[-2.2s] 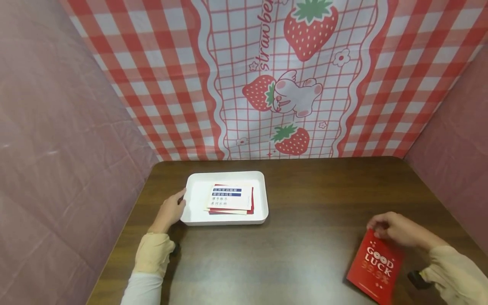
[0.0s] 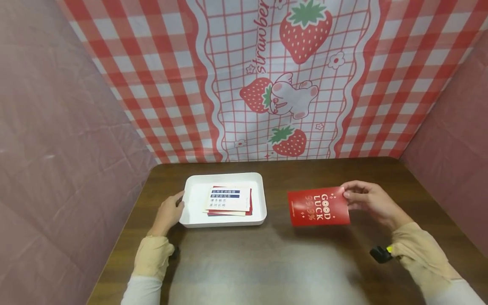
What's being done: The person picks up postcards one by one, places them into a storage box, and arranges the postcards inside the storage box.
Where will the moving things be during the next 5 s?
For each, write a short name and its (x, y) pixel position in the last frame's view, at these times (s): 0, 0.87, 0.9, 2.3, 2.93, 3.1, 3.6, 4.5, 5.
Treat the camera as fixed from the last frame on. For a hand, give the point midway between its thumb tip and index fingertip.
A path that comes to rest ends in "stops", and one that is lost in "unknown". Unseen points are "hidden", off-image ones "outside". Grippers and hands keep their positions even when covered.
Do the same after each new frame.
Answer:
red Good Luck postcard: (318, 207) (293, 190) (292, 190) (260, 180) (244, 187) (243, 188) (238, 190) (228, 204) (228, 204)
right hand: (345, 191) (322, 177) (321, 176) (286, 167) (270, 175) (268, 176) (262, 179) (255, 183) (265, 177)

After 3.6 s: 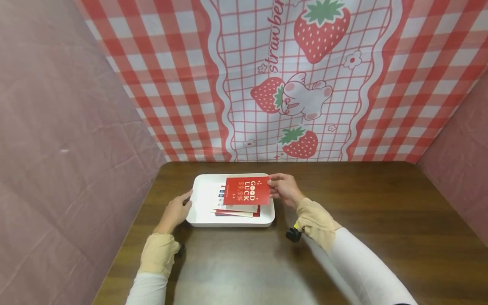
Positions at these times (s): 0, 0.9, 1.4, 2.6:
red Good Luck postcard: (246, 191) (236, 205) stops
right hand: (271, 180) (264, 184) (274, 179) (302, 183)

